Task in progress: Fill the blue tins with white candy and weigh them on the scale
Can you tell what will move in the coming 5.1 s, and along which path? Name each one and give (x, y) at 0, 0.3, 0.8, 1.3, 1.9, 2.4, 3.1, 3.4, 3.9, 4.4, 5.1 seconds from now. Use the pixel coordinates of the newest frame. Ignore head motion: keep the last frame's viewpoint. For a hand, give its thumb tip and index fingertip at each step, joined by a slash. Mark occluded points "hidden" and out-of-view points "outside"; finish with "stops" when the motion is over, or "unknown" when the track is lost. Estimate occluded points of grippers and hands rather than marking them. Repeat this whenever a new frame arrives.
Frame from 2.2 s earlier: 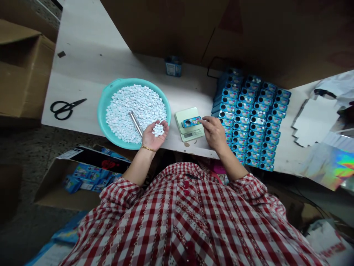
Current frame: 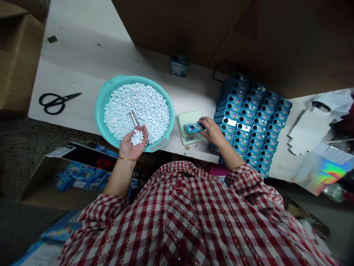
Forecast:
blue candy tin: (195, 128) (182, 89) (175, 70) (175, 72) (179, 75) stops
blue candy tin: hidden hidden hidden hidden (221, 150) (200, 139) (198, 131) stops
handful of white candies: (137, 137) (129, 137) (154, 124) (149, 114) (158, 140) (159, 146) (161, 159) (161, 158) (181, 140) (187, 134) (186, 134)
left hand: (135, 132)/(137, 127) (127, 132)/(129, 126) (158, 116)/(159, 115) (154, 105)/(156, 103) (159, 133)/(162, 132) (159, 140)/(162, 137) (161, 151)/(168, 147) (164, 149)/(169, 145) (181, 133)/(184, 130) (187, 130)/(188, 129) (189, 127)/(189, 124)
right hand: (198, 131)/(196, 122) (186, 96)/(186, 88) (160, 111)/(156, 110) (177, 68)/(174, 68) (220, 156)/(220, 151) (205, 142)/(200, 141) (169, 161)/(165, 159) (168, 159)/(166, 157) (188, 138)/(184, 134) (196, 131)/(190, 128) (200, 129)/(195, 125)

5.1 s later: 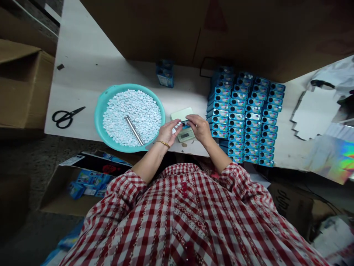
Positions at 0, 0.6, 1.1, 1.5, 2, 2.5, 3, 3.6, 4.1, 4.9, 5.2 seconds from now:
handful of white candies: (176, 128) (157, 135) (159, 142) (161, 148) (172, 163) (175, 151) (166, 148) (168, 159) (168, 153) (152, 150) (146, 150)
left hand: (178, 121)/(178, 119) (158, 127)/(161, 122) (160, 135)/(163, 132) (163, 142)/(167, 138) (175, 159)/(179, 153) (177, 147)/(183, 140) (168, 143)/(173, 137) (170, 150)/(177, 148) (169, 145)/(176, 141) (152, 142)/(157, 137) (145, 142)/(150, 137)
right hand: (189, 121)/(184, 119) (201, 107)/(199, 108) (191, 123)/(188, 124) (186, 133)/(182, 131) (178, 161)/(175, 158) (184, 144)/(182, 143) (189, 125)/(184, 123) (173, 160)/(168, 158) (182, 133)/(178, 132) (193, 129)/(194, 115) (187, 118)/(185, 111)

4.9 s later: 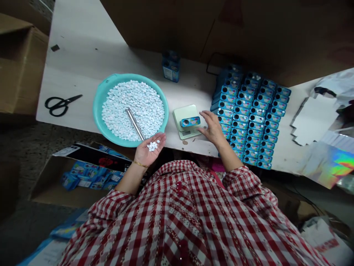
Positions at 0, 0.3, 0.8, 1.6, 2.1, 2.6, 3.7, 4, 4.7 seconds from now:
blue candy tin: (190, 122) (187, 114) (171, 76) stops
handful of white candies: (153, 146) (147, 145) (142, 143) (161, 141) (162, 151) (168, 147) (165, 154) (167, 151) (177, 131)
left hand: (153, 138)/(158, 133) (146, 138)/(151, 132) (142, 136)/(147, 130) (159, 133)/(166, 129) (162, 142)/(170, 137) (170, 138)/(171, 136) (166, 144)/(172, 142) (169, 141)/(173, 141) (178, 124)/(182, 121)
right hand: (197, 127)/(199, 112) (191, 115)/(189, 108) (198, 97)/(194, 91) (190, 125)/(186, 124) (166, 152)/(162, 149) (172, 144)/(169, 144) (169, 154)/(166, 150) (172, 150)/(168, 147) (190, 122)/(185, 120)

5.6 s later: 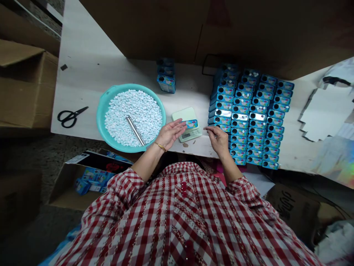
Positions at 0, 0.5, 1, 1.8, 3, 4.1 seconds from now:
handful of white candies: (163, 145) (157, 151) (161, 155) (168, 161) (147, 148) hidden
left hand: (181, 127)/(181, 119) (162, 142)/(163, 140) (160, 146)/(160, 143) (171, 152)/(177, 150) (149, 142)/(152, 137) (147, 120)/(144, 119)
right hand: (209, 130)/(205, 129) (177, 146)/(173, 147) unknown

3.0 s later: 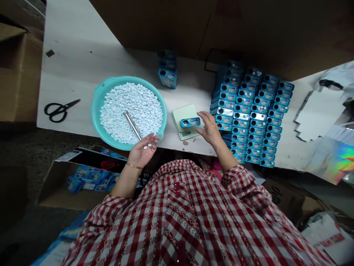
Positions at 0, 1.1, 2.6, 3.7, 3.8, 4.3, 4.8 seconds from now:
blue candy tin: (224, 127) (217, 126) (189, 122) stops
handful of white candies: (148, 146) hidden (150, 138) (149, 131) (149, 130) (155, 129) (141, 135)
left hand: (150, 140)/(153, 135) (146, 117)/(144, 115) (147, 126)/(149, 130) (146, 123)/(151, 119) (147, 123)/(153, 119) (152, 123)/(156, 119) (139, 128)/(141, 129)
right hand: (195, 127)/(196, 114) (220, 130)/(220, 124) (183, 149)/(178, 146) (148, 133)/(147, 132) (152, 132)/(150, 131) (189, 123)/(185, 123) (205, 125)/(207, 116)

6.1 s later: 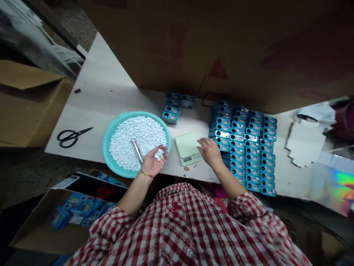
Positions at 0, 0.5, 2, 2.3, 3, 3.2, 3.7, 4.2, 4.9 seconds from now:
blue candy tin: hidden (217, 148) (192, 152) (192, 152) (189, 110) stops
blue candy tin: (221, 140) (221, 140) (221, 140) (221, 140) (221, 140) (218, 138) (211, 149) (193, 149) (191, 149)
handful of white candies: (159, 154) (166, 159) hidden hidden (152, 170) (152, 170) (160, 173) (156, 174) (153, 172)
left hand: (159, 149)/(162, 146) (166, 154)/(169, 151) unknown
right hand: (200, 146)/(198, 141) (219, 152)/(216, 151) (167, 177)/(165, 175) (172, 175)/(168, 171) (196, 112)/(192, 106) (218, 133)/(216, 129) (217, 150)/(211, 148) (197, 152)/(196, 148) (195, 147)/(187, 145)

